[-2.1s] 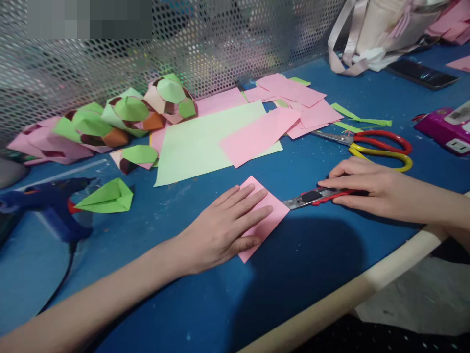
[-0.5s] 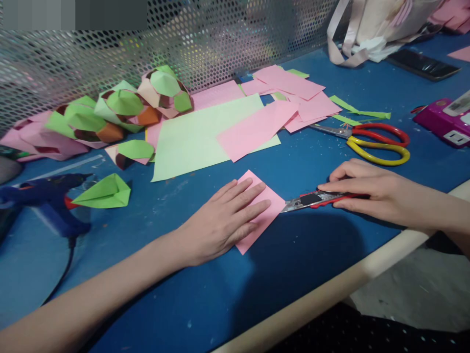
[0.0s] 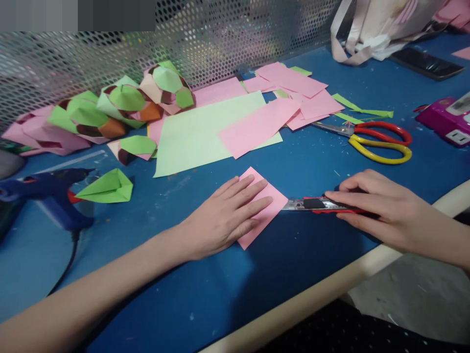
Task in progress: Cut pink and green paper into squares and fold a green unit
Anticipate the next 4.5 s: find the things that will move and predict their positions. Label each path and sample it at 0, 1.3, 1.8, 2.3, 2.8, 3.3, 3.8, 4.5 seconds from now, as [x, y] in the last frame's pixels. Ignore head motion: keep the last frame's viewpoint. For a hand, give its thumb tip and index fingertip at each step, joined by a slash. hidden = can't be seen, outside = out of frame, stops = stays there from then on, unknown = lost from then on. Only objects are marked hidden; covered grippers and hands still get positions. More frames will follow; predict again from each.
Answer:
red utility knife: [325, 205] [321, 219] [317, 220] [313, 224] [309, 229] [302, 237] [296, 240] [331, 193]
folded pink paper: [260, 206] [259, 207] [258, 208] [255, 209] [253, 209] [251, 210] [252, 210] [247, 213]
right hand: [345, 214]/[323, 199] [348, 231]/[321, 213] [343, 230]/[320, 213] [341, 234]/[316, 219] [335, 241]/[311, 225] [329, 249]/[304, 232] [322, 249]/[298, 234] [323, 175]/[301, 170]

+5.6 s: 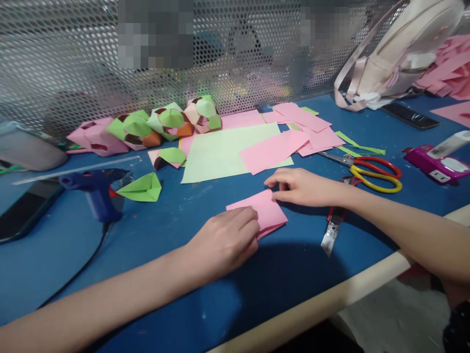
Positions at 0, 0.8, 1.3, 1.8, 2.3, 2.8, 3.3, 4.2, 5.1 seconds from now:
folded pink paper: [262, 213] [262, 200] [325, 129] [317, 135] stops
pink paper with diagonal crease: [273, 152] [273, 152] [275, 150] [269, 152] [273, 147] [262, 175] [256, 183] stops
left hand: [254, 230]/[255, 233] [248, 215]/[251, 216] [256, 157]/[250, 147] [249, 159]/[247, 141] [248, 155]/[247, 145] [247, 180]/[244, 168] [239, 189]/[238, 171] [244, 182]/[235, 165] [243, 191]/[241, 170]
right hand: [273, 194]/[265, 190] [280, 204]/[272, 208] [339, 125]/[329, 128] [317, 145]/[317, 151] [305, 129]/[301, 127] [288, 168]/[265, 153] [277, 194]/[270, 201] [273, 203]/[270, 208] [279, 201]/[272, 209]

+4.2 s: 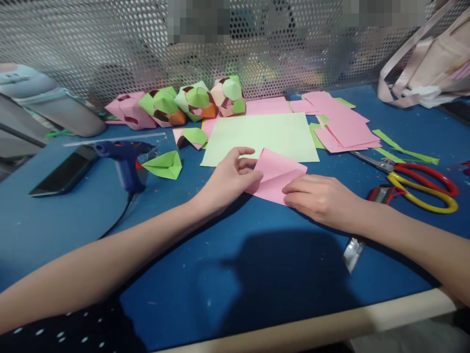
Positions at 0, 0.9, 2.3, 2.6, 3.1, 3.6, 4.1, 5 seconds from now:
left hand: [265, 173]/[256, 154] [261, 183]/[262, 159] [248, 178]/[256, 172] [233, 183]/[250, 176] [246, 193]/[261, 193] [244, 195]/[259, 197] [245, 195]/[257, 197] [260, 210]/[266, 205]
right hand: [292, 201]/[287, 205] [300, 200]/[290, 207] [305, 201]/[291, 209] stops

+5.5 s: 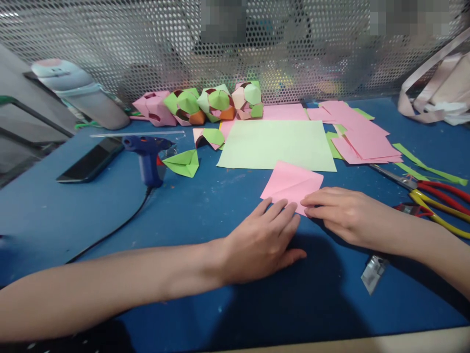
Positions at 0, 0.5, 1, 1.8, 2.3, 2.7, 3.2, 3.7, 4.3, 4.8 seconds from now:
left hand: [307, 255]/[300, 218] [311, 266]/[307, 218] [311, 268]/[306, 221] [310, 267]/[306, 220] [311, 266]/[306, 220] [310, 265]/[306, 220] [309, 264]/[306, 220] [309, 263]/[306, 219] [307, 258]/[305, 220] [306, 251]/[299, 228]
right hand: [321, 215]/[305, 217] [313, 208]/[297, 197] [288, 189]/[277, 183] [271, 153]/[271, 136] [269, 153]/[266, 146] [282, 147]/[277, 139] [293, 144]/[290, 135] [287, 146]/[281, 143] [279, 152]/[273, 151] [300, 178]/[293, 166]

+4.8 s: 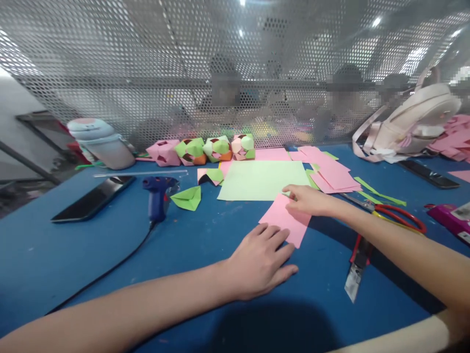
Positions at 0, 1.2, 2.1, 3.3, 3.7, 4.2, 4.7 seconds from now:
red utility knife: [361, 257] [362, 253] [337, 216] [332, 214] [336, 225] [340, 230] [342, 232]
pink paper with diagonal crease: [287, 218] [273, 227] [280, 230] [286, 229] [287, 232] stops
left hand: [298, 268]/[291, 250] [258, 232]/[272, 232] [282, 258]/[274, 214] [264, 231]/[274, 233] [274, 231]/[286, 207] [282, 260]/[297, 242] [282, 262]/[296, 243]
right hand: [288, 206]/[282, 196] [360, 250]/[357, 243] [340, 222]/[334, 216] [337, 220]/[329, 214] [343, 229]/[331, 224] [349, 234]/[336, 230] [352, 237]/[338, 233]

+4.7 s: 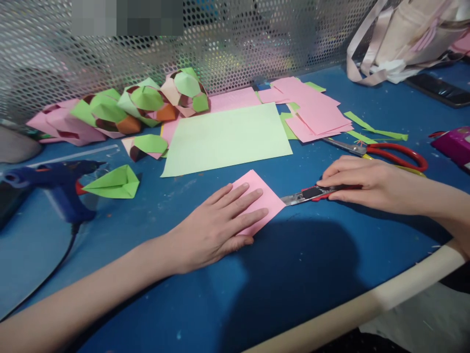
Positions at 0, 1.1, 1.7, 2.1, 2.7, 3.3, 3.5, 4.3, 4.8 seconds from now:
red utility knife: [321, 192] [321, 205] [322, 215] [320, 221] [314, 226] [306, 235] [304, 237] [292, 246] [281, 269]
left hand: [249, 238]/[267, 213] [250, 238]/[267, 213] [251, 238]/[267, 210] [251, 240]/[268, 210] [246, 229]/[269, 210] stops
right hand: [333, 197]/[316, 193] [332, 210]/[316, 204] [336, 226]/[319, 214] [335, 231]/[317, 220] [328, 236]/[310, 225] [323, 246]/[304, 234] [318, 246]/[299, 235] [312, 257]/[291, 248] [308, 277]/[286, 269]

